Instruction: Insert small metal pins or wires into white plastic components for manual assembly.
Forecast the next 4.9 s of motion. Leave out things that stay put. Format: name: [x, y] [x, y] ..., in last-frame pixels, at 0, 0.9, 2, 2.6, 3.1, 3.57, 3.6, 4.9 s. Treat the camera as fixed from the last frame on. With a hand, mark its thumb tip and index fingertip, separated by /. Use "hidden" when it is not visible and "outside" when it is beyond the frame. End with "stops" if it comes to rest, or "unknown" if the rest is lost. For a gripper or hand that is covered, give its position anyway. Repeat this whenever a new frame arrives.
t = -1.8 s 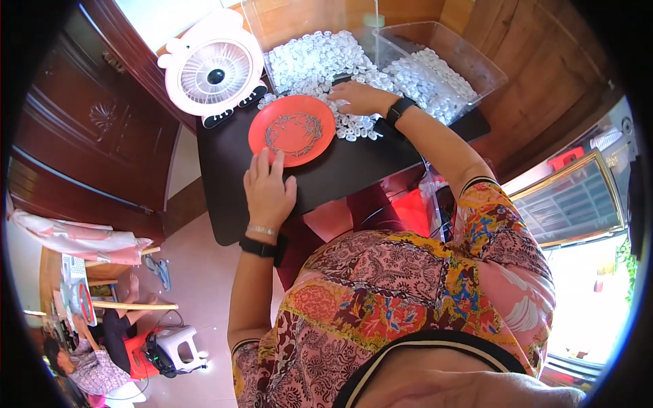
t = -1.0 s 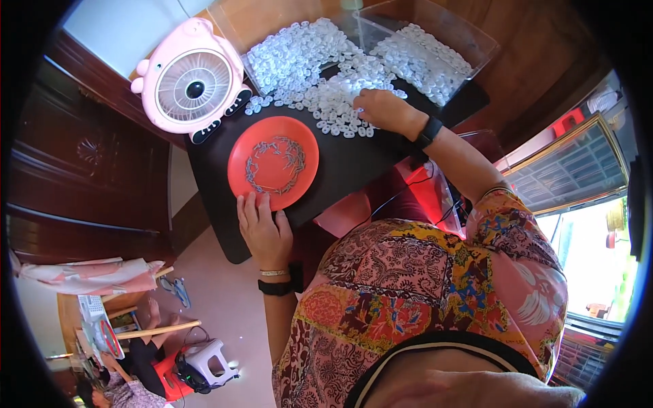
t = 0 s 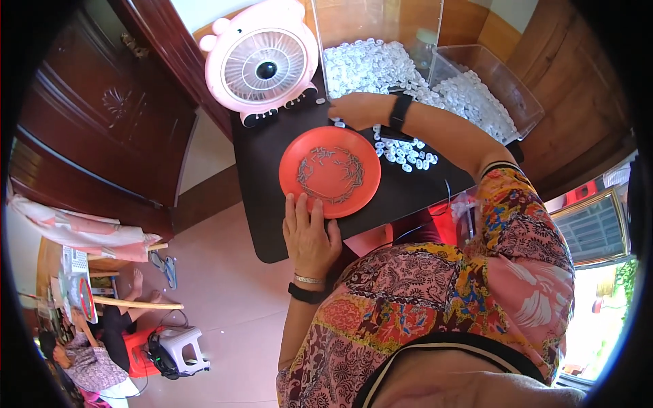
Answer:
white oval plastic piece: hidden hidden hidden hidden hidden [360, 202] [358, 205] [346, 214]
left hand: [329, 222]/[318, 201] [329, 224]/[318, 204] [315, 217]/[310, 200] [318, 219]/[313, 202] [316, 218]/[311, 202] [354, 215]/[356, 212] [353, 214]/[354, 213] [346, 216]/[350, 223]
right hand: [346, 121]/[336, 118] [371, 123]/[364, 119] [419, 145]/[420, 139] [406, 142]/[402, 138] [405, 140]/[402, 137] [368, 202]/[366, 196] [366, 203]/[364, 198] [341, 160]/[338, 154]

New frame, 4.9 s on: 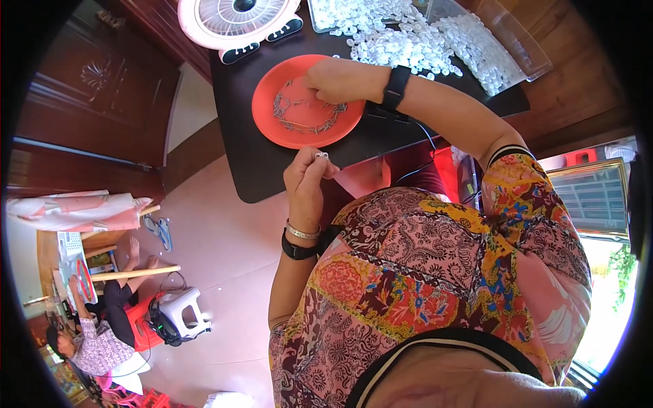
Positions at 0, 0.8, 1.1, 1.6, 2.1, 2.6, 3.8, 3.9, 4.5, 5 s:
white oval plastic piece: [321, 155] [324, 155] [322, 154] [318, 150] [320, 152] [321, 149] [356, 138] [357, 139] [354, 150] [358, 150]
small metal pin: hidden hidden hidden hidden hidden hidden [363, 132] [362, 134] [354, 144] [358, 145]
left hand: [322, 158]/[327, 166] [323, 158]/[330, 165] [320, 158]/[328, 163] [317, 152]/[323, 158] [320, 155]/[326, 159] [320, 152]/[327, 158] [355, 138]/[350, 151] [356, 139]/[351, 152] [354, 151]/[350, 165] [354, 152]/[354, 164]
right hand: [322, 95]/[318, 90] [304, 96]/[300, 95] [308, 100]/[299, 98] [315, 85]/[314, 82] [327, 94]/[326, 91] [325, 91]/[317, 85] [365, 128]/[360, 131] [364, 132]/[362, 134] [386, 115]/[381, 109] [401, 96]/[404, 88]

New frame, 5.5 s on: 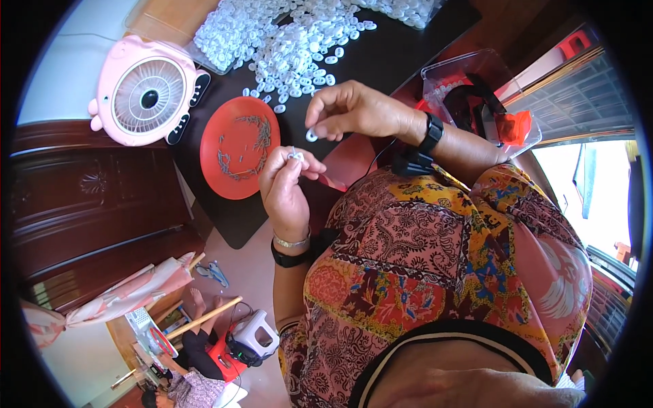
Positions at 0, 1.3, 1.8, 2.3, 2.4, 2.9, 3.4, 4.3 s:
white oval plastic piece: [311, 135] [299, 150] [299, 152] [300, 153] [300, 152] [306, 159] hidden hidden
left hand: [291, 160]/[303, 165] [300, 166]/[304, 178] [301, 162]/[307, 176] [293, 159]/[307, 157] [292, 158]/[306, 155] [284, 164]/[298, 161] [293, 156]/[308, 158] [302, 160]/[320, 163]
right hand: [318, 132]/[311, 129] [304, 143]/[306, 152] [306, 154]/[304, 153] [311, 165]/[299, 149] [312, 166]/[300, 150] [311, 172]/[304, 156] [314, 165]/[310, 155] [330, 55]/[329, 53]

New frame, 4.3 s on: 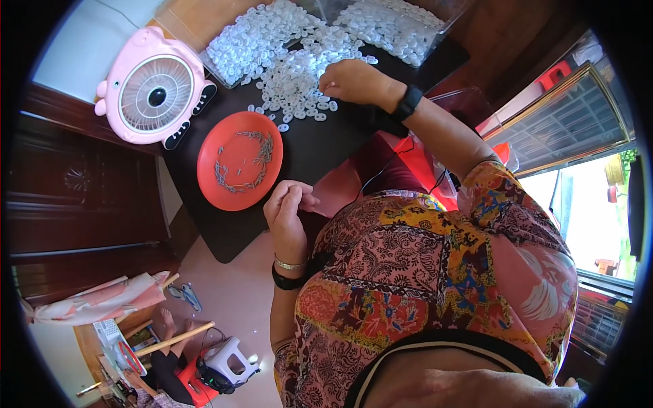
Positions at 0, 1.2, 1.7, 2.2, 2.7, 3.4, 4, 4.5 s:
white oval plastic piece: hidden hidden hidden hidden [290, 153] [308, 180] stops
left hand: [293, 186]/[309, 191] [297, 189]/[310, 194] [298, 189]/[312, 195] [298, 188]/[311, 195] [286, 172]/[301, 174] [301, 183]/[312, 188] stops
right hand: [327, 89]/[326, 87] [298, 89]/[293, 89] [302, 90]/[303, 88] [299, 90]/[299, 86] [294, 152]/[296, 154] [320, 188]/[318, 178] [315, 190]/[312, 179] [322, 189]/[322, 182]

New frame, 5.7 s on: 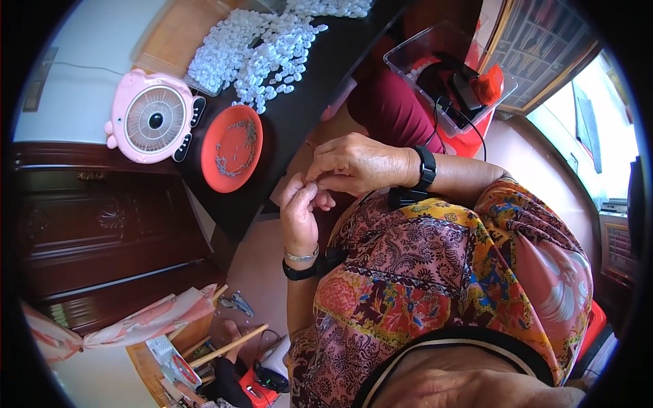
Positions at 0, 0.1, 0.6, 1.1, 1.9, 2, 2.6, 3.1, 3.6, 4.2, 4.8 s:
white oval plastic piece: hidden hidden hidden [317, 181] [323, 157] [326, 155] [328, 149] [304, 143] [302, 153] [299, 153] [305, 154]
white oval plastic piece: hidden hidden hidden hidden hidden hidden [314, 78] [306, 122] [309, 142] [311, 133] [301, 143]
left hand: [308, 183]/[320, 185] [309, 181]/[321, 182] [312, 180]/[322, 182] [313, 179]/[321, 190] [319, 156]/[328, 166] [321, 153]/[331, 164] [323, 147]/[336, 156] [298, 143]/[313, 150] [294, 153]/[309, 159] stops
right hand: [326, 189]/[318, 180] [327, 187]/[318, 179] [329, 187]/[320, 179] [332, 139]/[329, 134] [311, 74]/[309, 71] [312, 73]/[314, 70] [319, 77]/[319, 77] [310, 121]/[304, 120] [315, 148]/[306, 141] [316, 133]/[305, 129] [306, 140]/[300, 137]

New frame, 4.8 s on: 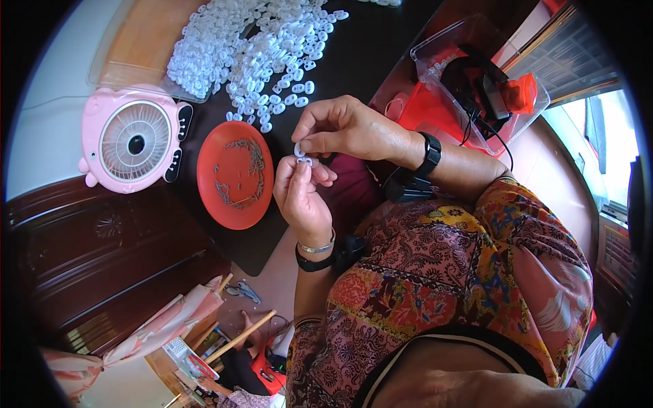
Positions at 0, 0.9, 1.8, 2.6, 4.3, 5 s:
white oval plastic piece: [304, 160] [303, 162] [301, 182] [301, 176] [309, 172] [313, 176]
white oval plastic piece: [299, 150] [304, 148] hidden hidden [287, 119] [287, 119]
left hand: [298, 162]/[312, 165] [299, 163]/[310, 172] [298, 186]/[306, 190] [302, 179]/[308, 184] [305, 175]/[314, 181] [310, 177]/[316, 188]
right hand: [304, 147]/[297, 143] [310, 145]/[304, 144] [258, 140]/[256, 135] [255, 150]/[252, 146] [311, 163]/[319, 158] [312, 170]/[323, 167]

